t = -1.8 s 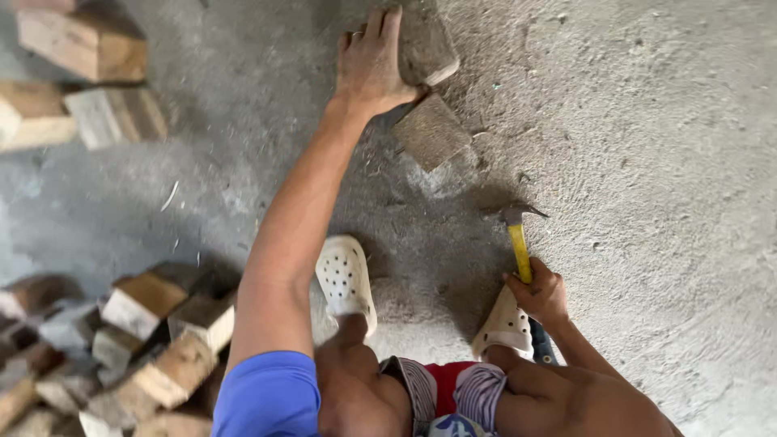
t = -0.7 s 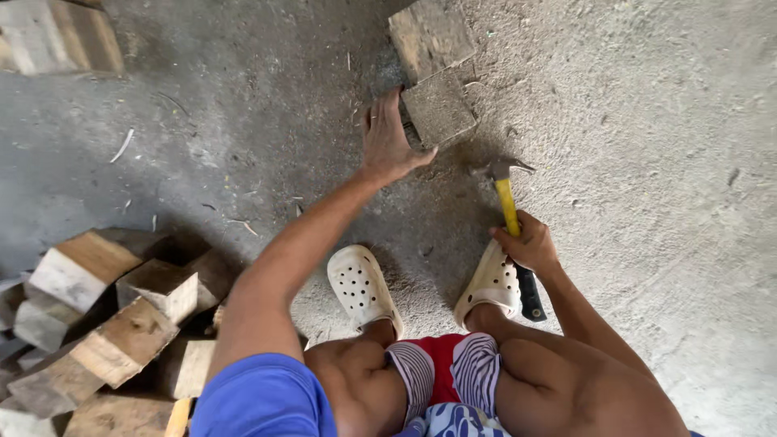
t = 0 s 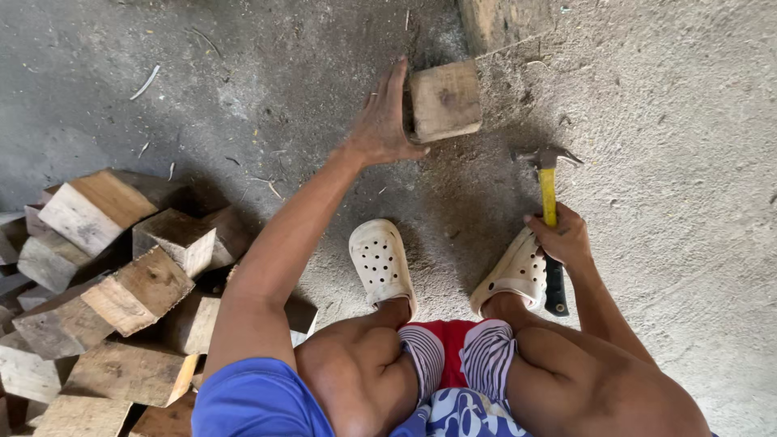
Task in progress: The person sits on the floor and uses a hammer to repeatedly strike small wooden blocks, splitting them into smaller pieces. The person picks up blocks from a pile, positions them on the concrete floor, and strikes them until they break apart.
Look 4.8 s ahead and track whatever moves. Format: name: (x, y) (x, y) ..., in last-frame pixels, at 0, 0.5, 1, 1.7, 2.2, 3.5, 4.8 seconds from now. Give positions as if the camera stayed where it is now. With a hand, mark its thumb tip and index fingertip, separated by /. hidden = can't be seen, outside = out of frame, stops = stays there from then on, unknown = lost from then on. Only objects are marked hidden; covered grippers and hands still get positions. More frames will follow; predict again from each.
claw hammer with yellow and black handle: (550, 216) (548, 220) (548, 221) (604, 174) (583, 99) (760, 165) (531, 219)
square wooden block with dark spot: (443, 101) (435, 35) (445, 19) (482, 9) outside outside (415, 161)
gray striped wooden block: outside outside outside outside outside hidden (66, 24)
left hand: (429, 156)/(401, 59) (449, 91)/(381, 15) (459, 78)/outside (484, 69)/outside (468, 26)/outside (481, 72)/outside (101, 9)/outside
right hand: (527, 217)/(537, 221) (528, 223)/(537, 226) (527, 224)/(536, 228) (592, 195)/(588, 178) (579, 113)/(571, 96) (668, 152)/(693, 104) (522, 232)/(529, 217)

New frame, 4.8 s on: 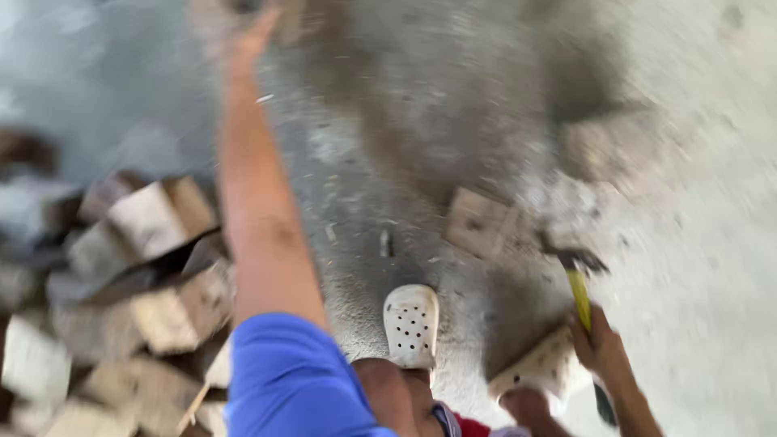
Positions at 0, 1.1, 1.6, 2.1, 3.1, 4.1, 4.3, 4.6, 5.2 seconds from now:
claw hammer with yellow and black handle: (583, 310) (605, 292) (605, 300) (615, 307) (672, 203) outside (675, 255) outside outside
square wooden block with dark spot: (481, 223) (481, 223) (499, 245) (569, 132) (558, 143) (594, 149) (600, 148) (611, 149) (614, 146)
gray striped wooden block: (249, 17) (572, 157) (596, 181) (596, 181) hidden hidden hidden hidden hidden
left hand: (265, 10)/outside (523, 194)/(512, 125) (513, 284)/(539, 206) (592, 174)/(610, 97) (549, 205)/(532, 115) (567, 208)/(567, 119) (569, 209)/(566, 120) (574, 206)/(567, 120) (577, 207)/(569, 120)
right hand: (571, 320)/(580, 307) (596, 305)/(602, 298) (598, 311)/(604, 310) (604, 314)/(613, 316) (660, 197)/(662, 196) (774, 304)/outside (684, 278)/(687, 269) outside/(767, 315) (678, 293)/(687, 293)

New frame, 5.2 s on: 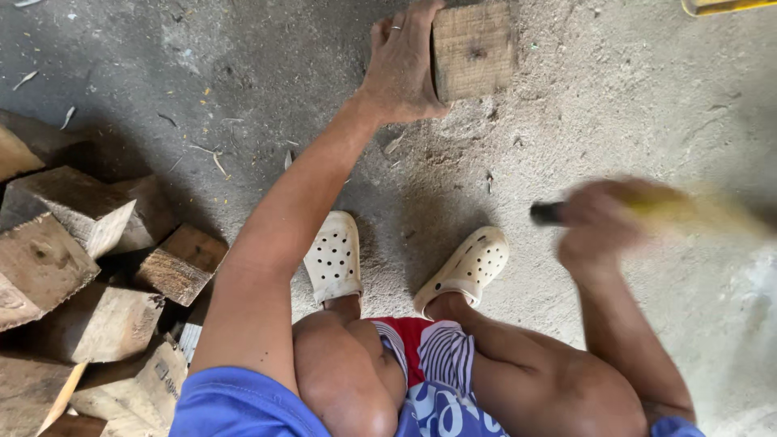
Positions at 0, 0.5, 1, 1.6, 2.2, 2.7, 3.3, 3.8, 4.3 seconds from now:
claw hammer with yellow and black handle: (668, 210) (706, 257) (732, 270) (697, 235) (524, 148) (588, 176) (521, 148) (544, 120) (554, 114)
left hand: (448, 115)/(437, 9) (447, 114)/(435, 6) (448, 112)/(433, 6) (452, 112)/(440, 10) (452, 116)/(441, 15) (449, 113)/(433, 16) (437, 110)/(433, 6) (442, 106)/(437, 0) (447, 102)/outside
right hand: (546, 175)/(549, 175) (581, 195)/(582, 186) (576, 196)/(576, 185) (533, 175)/(534, 170) (517, 168)/(521, 158) (517, 171)/(521, 160) (521, 163)/(519, 163) (549, 139)/(551, 146) (551, 136)/(557, 139)

